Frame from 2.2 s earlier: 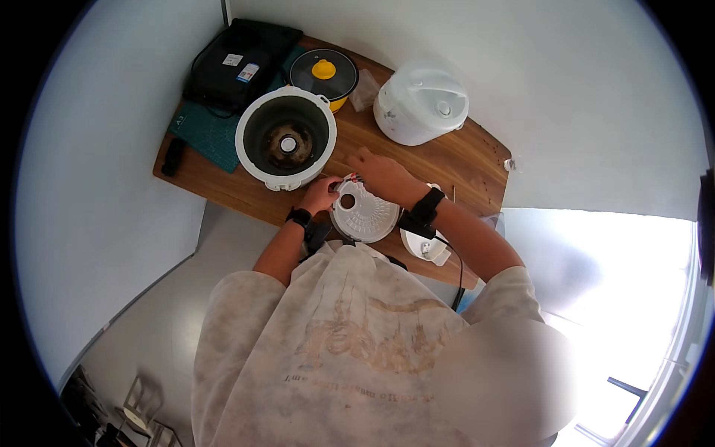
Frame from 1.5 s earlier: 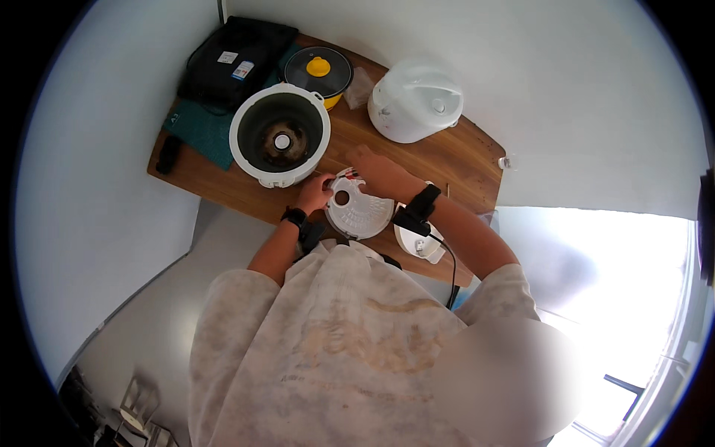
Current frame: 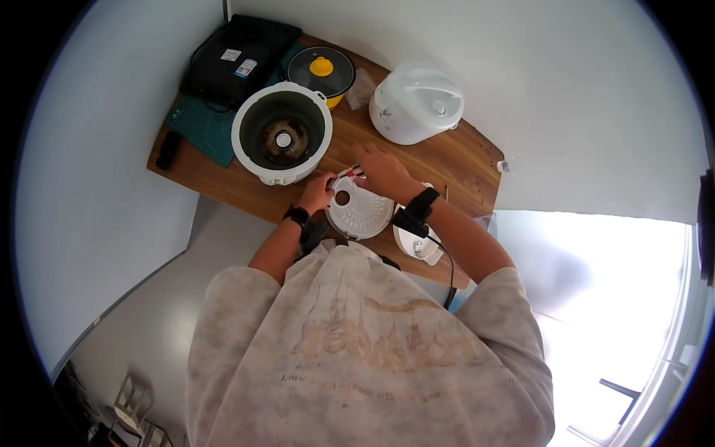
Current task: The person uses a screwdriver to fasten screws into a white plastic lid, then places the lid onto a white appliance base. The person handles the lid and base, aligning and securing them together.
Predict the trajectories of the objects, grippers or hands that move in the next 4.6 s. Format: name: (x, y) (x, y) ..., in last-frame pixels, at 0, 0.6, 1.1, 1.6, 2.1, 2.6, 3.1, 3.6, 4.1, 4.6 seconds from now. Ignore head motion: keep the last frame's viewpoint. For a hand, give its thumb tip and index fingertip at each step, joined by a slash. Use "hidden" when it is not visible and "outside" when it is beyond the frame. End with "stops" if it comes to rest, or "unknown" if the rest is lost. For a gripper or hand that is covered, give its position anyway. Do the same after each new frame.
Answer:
red-handled screwdriver: (352, 172) (357, 173) (473, 216) (453, 271) (459, 253) (461, 259) stops
small screw: hidden hidden hidden hidden hidden hidden hidden hidden (460, 221) (492, 245)
left hand: (332, 192)/(336, 177) (332, 191)/(335, 180) (325, 191)/(329, 179) (322, 191)/(322, 179) (315, 184)/(314, 174) (363, 194)/(361, 191) (367, 201)/(363, 198) (322, 197)/(320, 196) (345, 196)/(343, 195) (448, 220)/(447, 211)
right hand: (354, 174)/(358, 161) (349, 171)/(361, 164) (461, 229)/(469, 229) (438, 282)/(449, 277) (439, 266)/(447, 261) (440, 263)/(450, 257) (450, 212)/(450, 211) (441, 208)/(441, 210) (465, 223)/(463, 221) (491, 251)/(496, 243)

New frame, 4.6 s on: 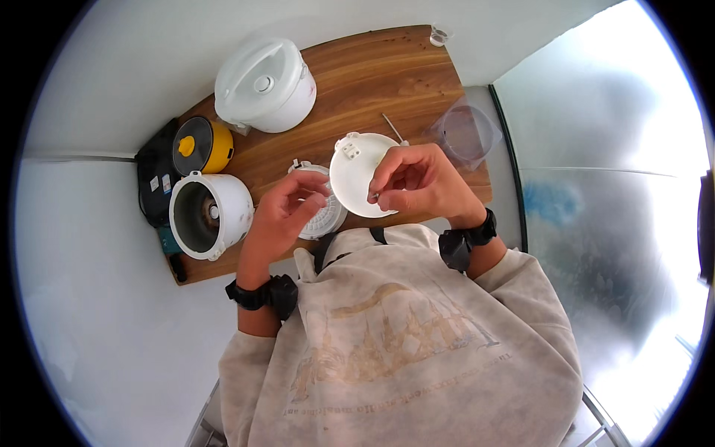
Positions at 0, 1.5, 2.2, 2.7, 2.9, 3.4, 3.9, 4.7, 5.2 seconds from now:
white plastic outer lid with handle: (366, 173) (366, 173) (366, 173) (370, 175) (368, 176) (350, 173) (353, 176) stops
small screw: (374, 197) (339, 199) hidden hidden hidden hidden hidden hidden hidden
left hand: (321, 197)/(323, 182) (338, 201)/(343, 199) (312, 177)/(315, 178) (340, 185)/(334, 182) (336, 190)/(335, 182) (311, 192)/(310, 178) (314, 195)/(314, 182) stops
right hand: (382, 204)/(377, 191) (348, 206)/(345, 197) (440, 169)/(443, 167) (453, 182)/(457, 183) (452, 182)/(455, 183) (451, 182)/(454, 184) (462, 182)/(463, 180) (465, 164)/(467, 161) (455, 172)/(460, 169)

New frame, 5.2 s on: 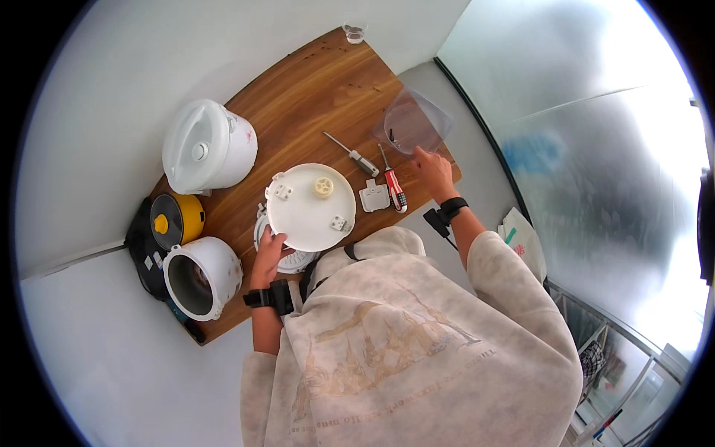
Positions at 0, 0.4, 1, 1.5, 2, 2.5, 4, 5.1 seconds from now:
inner lid with embossed metal plate: (290, 256) (290, 256) (290, 256) (290, 256) (290, 256) (290, 256) (295, 234) (232, 204)
white plastic outer lid with handle: (311, 207) (314, 206) (315, 207) (308, 213) (305, 218) (305, 220) (386, 142) (268, 206)
clear plastic container: (412, 124) (412, 136) (410, 135) (404, 136) (403, 144) stops
left hand: (285, 235)/(283, 223) (286, 235)/(282, 221) (286, 234)/(283, 220) (284, 237)/(283, 224) (287, 240)/(284, 223) (287, 231)/(282, 212) (272, 250)/(261, 243) (233, 232)/(226, 204)
right hand: (414, 162)/(419, 158) (403, 172)/(408, 170) (402, 174)/(407, 170) (394, 164)/(401, 159) (345, 176)/(346, 178) (336, 172)/(326, 187) (394, 148)/(395, 144) (295, 216)/(311, 191)

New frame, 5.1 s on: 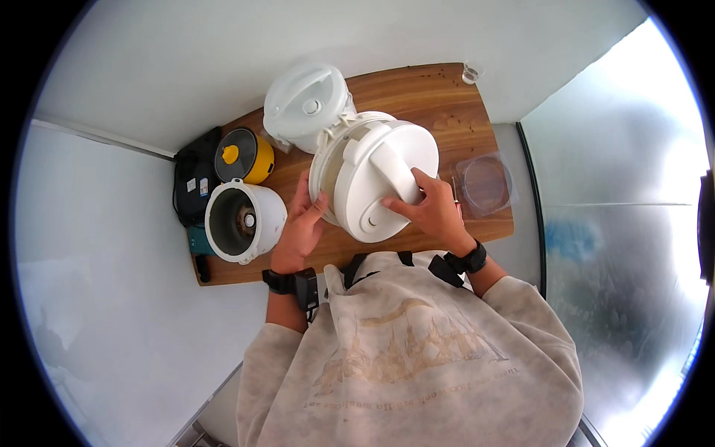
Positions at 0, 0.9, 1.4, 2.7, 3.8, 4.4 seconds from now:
inner lid with embossed metal plate: (333, 165) (348, 172) (371, 175) (387, 168) (337, 201) hidden
white plastic outer lid with handle: (385, 180) (385, 177) (396, 172) (396, 164) (358, 179) (306, 206)
left hand: (323, 189)/(321, 163) (326, 213)/(343, 179) (368, 242)/(373, 197) (367, 227)/(395, 221) (317, 191)/(311, 169) (248, 215)/(266, 198)
right hand: (385, 202)/(405, 189) (387, 205)/(403, 189) (390, 199)/(393, 173) (445, 185)/(416, 165) (403, 239)/(377, 188) (366, 234)/(326, 218)

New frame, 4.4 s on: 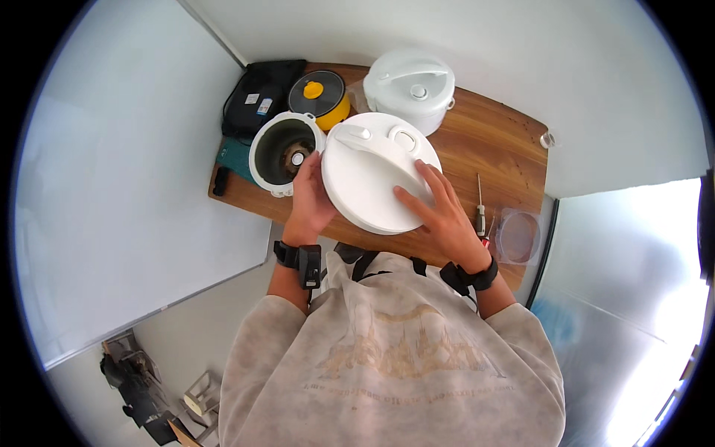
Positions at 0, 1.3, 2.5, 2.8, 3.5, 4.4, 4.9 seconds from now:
inner lid with embossed metal plate: hidden hidden hidden hidden hidden (299, 151) (329, 159)
white plastic outer lid with handle: (381, 173) (272, 153) (252, 124) (262, 129) (275, 142) (299, 151) (330, 157)
left hand: (320, 151)/(342, 145) (231, 137)/(254, 134) (209, 125)/(223, 110) (223, 124)/(238, 112) (239, 132)/(252, 118) (260, 143)/(280, 135) (282, 158)/(300, 131)
right hand: (418, 225)/(398, 193) (312, 144)/(325, 132) (287, 146)/(303, 130) (291, 149)/(306, 138) (307, 161)/(317, 147) (341, 202)/(320, 186) (381, 150)/(386, 137)

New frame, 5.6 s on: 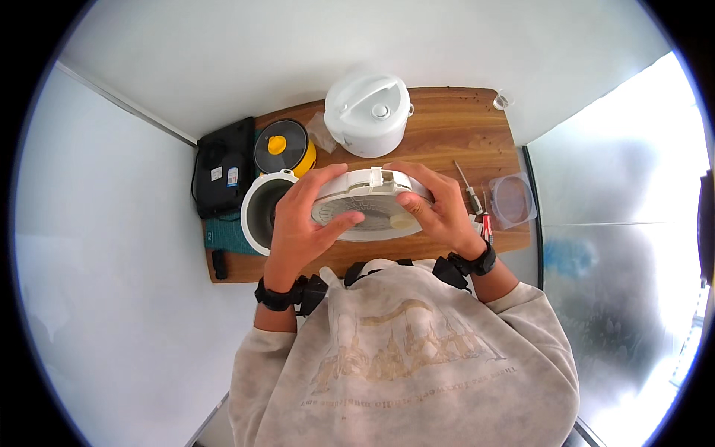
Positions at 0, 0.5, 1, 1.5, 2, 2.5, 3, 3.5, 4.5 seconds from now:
inner lid with embossed metal plate: (369, 212) (378, 217) (377, 219) (380, 220) (375, 222) (377, 223) (377, 224) (372, 226) (369, 228)
left hand: (365, 215)/(343, 170) (370, 205)/(355, 183) (371, 202)/(356, 183) (375, 214)/(355, 176) (374, 214)/(356, 181) (383, 214)/(361, 182) (376, 216)/(364, 179) (369, 214)/(345, 183) (366, 211)/(345, 195)
right hand: (396, 199)/(390, 169) (387, 219)/(380, 183) (387, 210)/(384, 178) (394, 206)/(389, 173) (401, 200)/(384, 178) (389, 204)/(384, 176) (395, 201)/(371, 177) (386, 203)/(374, 176) (381, 203)/(390, 178)

